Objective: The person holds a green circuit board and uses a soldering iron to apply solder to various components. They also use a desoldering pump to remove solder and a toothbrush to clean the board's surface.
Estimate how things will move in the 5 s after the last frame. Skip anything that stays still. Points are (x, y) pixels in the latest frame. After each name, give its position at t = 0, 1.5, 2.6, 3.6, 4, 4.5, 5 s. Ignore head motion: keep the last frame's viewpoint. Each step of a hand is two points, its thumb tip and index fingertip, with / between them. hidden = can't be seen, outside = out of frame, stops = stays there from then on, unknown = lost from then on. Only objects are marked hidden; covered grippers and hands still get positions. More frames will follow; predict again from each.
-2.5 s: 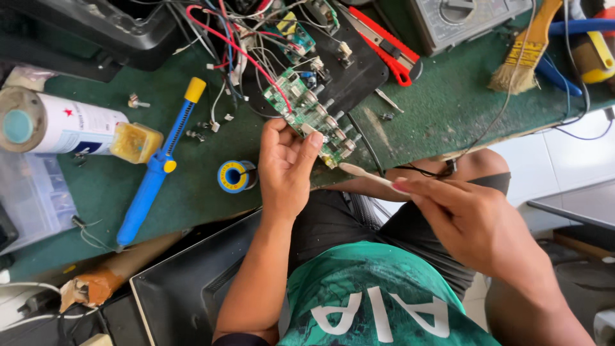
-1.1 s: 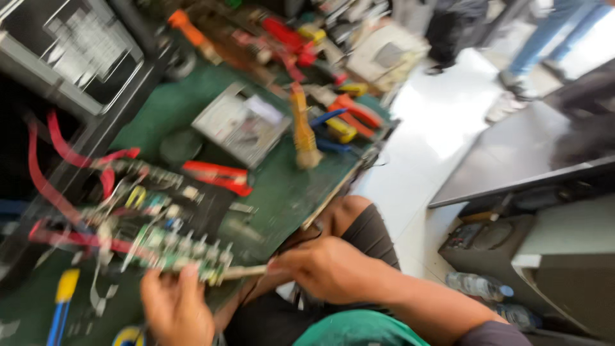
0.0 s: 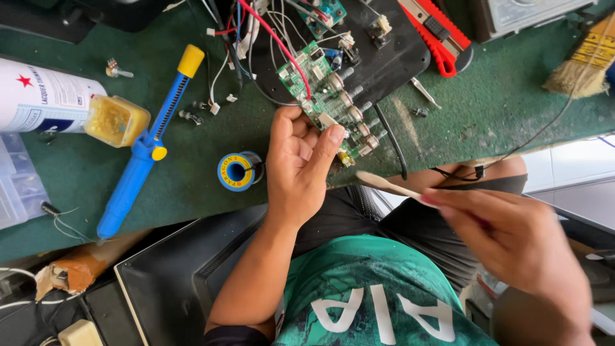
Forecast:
green circuit board with potentiometers: (327, 104) (336, 97) stops
pink and white toothbrush: (399, 190) hidden outside stops
left hand: (335, 130)/(317, 114) (342, 125)/(327, 105) (338, 143)/(324, 108) (331, 138)/(325, 102) stops

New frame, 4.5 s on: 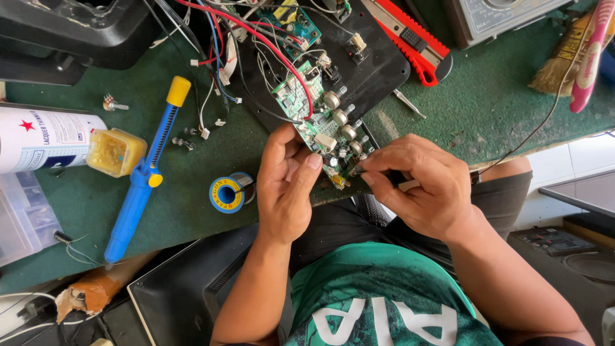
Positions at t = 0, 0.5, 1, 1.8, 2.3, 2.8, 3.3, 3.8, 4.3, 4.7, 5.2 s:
green circuit board with potentiometers: (318, 125) (317, 123) (319, 119) (310, 133) (337, 142) (344, 155) (333, 144) (335, 137) (328, 129) (324, 132) (320, 131)
left hand: (314, 160)/(307, 123) (314, 159)/(307, 122) (316, 160)/(308, 123) (313, 167)/(295, 111) (342, 170)/(298, 128) (370, 177)/(371, 166) (348, 172)/(355, 166) (352, 165)/(342, 151) (352, 163)/(343, 142) stops
right hand: (368, 172)/(367, 167) (362, 165)/(348, 162) (362, 165)/(345, 162) (365, 190)/(350, 174) (380, 181)/(379, 157) (394, 172)/(380, 164) (382, 175)/(369, 167) (387, 168)/(381, 157) (360, 153)/(362, 147) (354, 153)/(366, 155) (354, 167)/(362, 160)

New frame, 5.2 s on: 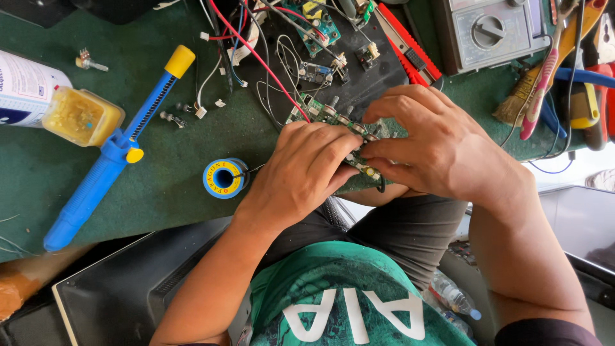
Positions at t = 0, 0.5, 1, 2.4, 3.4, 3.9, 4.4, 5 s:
left hand: (357, 163)/(359, 141) (354, 163)/(356, 143) (354, 164)/(356, 143) (350, 163)/(356, 140) (350, 160)/(355, 139) (349, 159)/(354, 138) (352, 163)/(354, 137) (380, 255)/(373, 233)
right hand: (370, 161)/(372, 156) (357, 153)/(369, 148) (364, 153)/(383, 151) (369, 155)/(363, 153) (373, 155)/(373, 144) (364, 148)/(371, 149) (363, 153)/(366, 145) (390, 255)/(387, 242)

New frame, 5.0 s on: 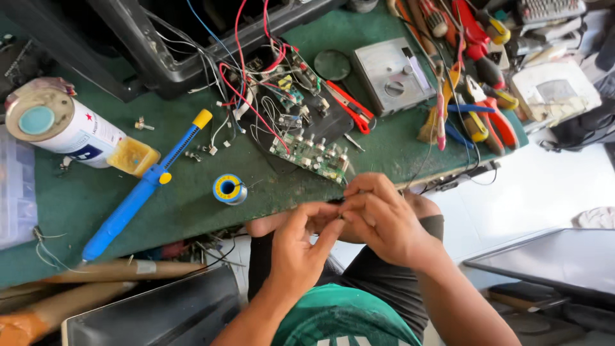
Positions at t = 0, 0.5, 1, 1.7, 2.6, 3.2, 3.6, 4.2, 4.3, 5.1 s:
small capacitor: (340, 216) (343, 279) (372, 297) hidden (331, 167) (337, 170) hidden hidden hidden hidden
left hand: (344, 224)/(337, 208) (342, 286)/(337, 276) (365, 303)/(358, 294) (324, 169)/(327, 166) (327, 173)/(328, 169) (332, 173)/(335, 174) stops
right hand: (348, 215)/(346, 208) (373, 274)/(368, 271) (385, 296)/(384, 293) (340, 179)/(358, 147) (348, 170)/(360, 155) (351, 173)/(361, 157) (349, 177)/(359, 160) stops

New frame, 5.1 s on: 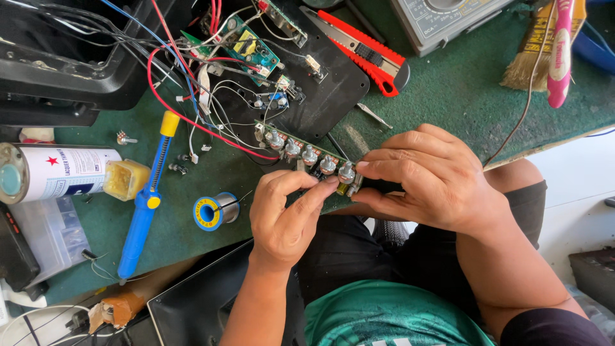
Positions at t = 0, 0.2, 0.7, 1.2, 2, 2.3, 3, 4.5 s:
green circuit board with potentiometers: (308, 159) (309, 157) (310, 155) (305, 150) (306, 149) (306, 149) (313, 162) (321, 149)
left hand: (324, 183)/(335, 180) (320, 183)/(334, 179) (324, 176)/(329, 172) (317, 179)/(321, 172) (322, 181)/(325, 174) (320, 182)/(325, 178) (328, 185)/(330, 177) (308, 197)/(323, 166)
right hand: (349, 198)/(365, 166) (351, 198)/(364, 165) (350, 195)/(366, 161) (346, 189)/(370, 155) (346, 187)/(366, 153) (346, 188)/(360, 157) (364, 184)/(366, 142) (396, 194)/(410, 138)

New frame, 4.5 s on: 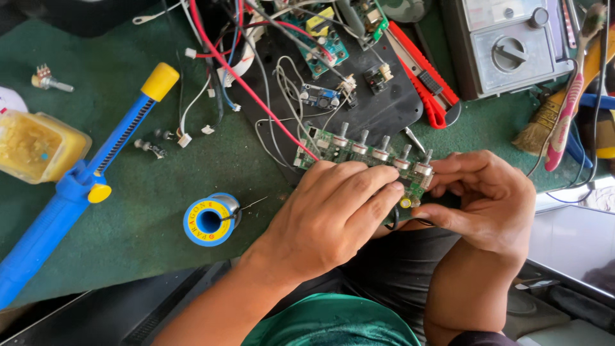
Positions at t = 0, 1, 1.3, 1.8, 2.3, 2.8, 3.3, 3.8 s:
green circuit board with potentiometers: (365, 163) (389, 166) (391, 170) (392, 148) (318, 91) (314, 87) stops
left hand: (397, 220)/(399, 186) (403, 195)/(416, 189) (400, 199)/(413, 191) (391, 134)/(373, 101) (343, 66)/(322, 29) (323, 68)/(312, 33) (307, 74)/(308, 42) (308, 75)/(310, 44)
right hand: (419, 221)/(439, 170) (422, 222)/(436, 174) (421, 226)/(433, 173) (448, 99)/(493, 53) (347, 16)/outside (337, 24)/outside (336, 31)/outside (346, 29)/outside

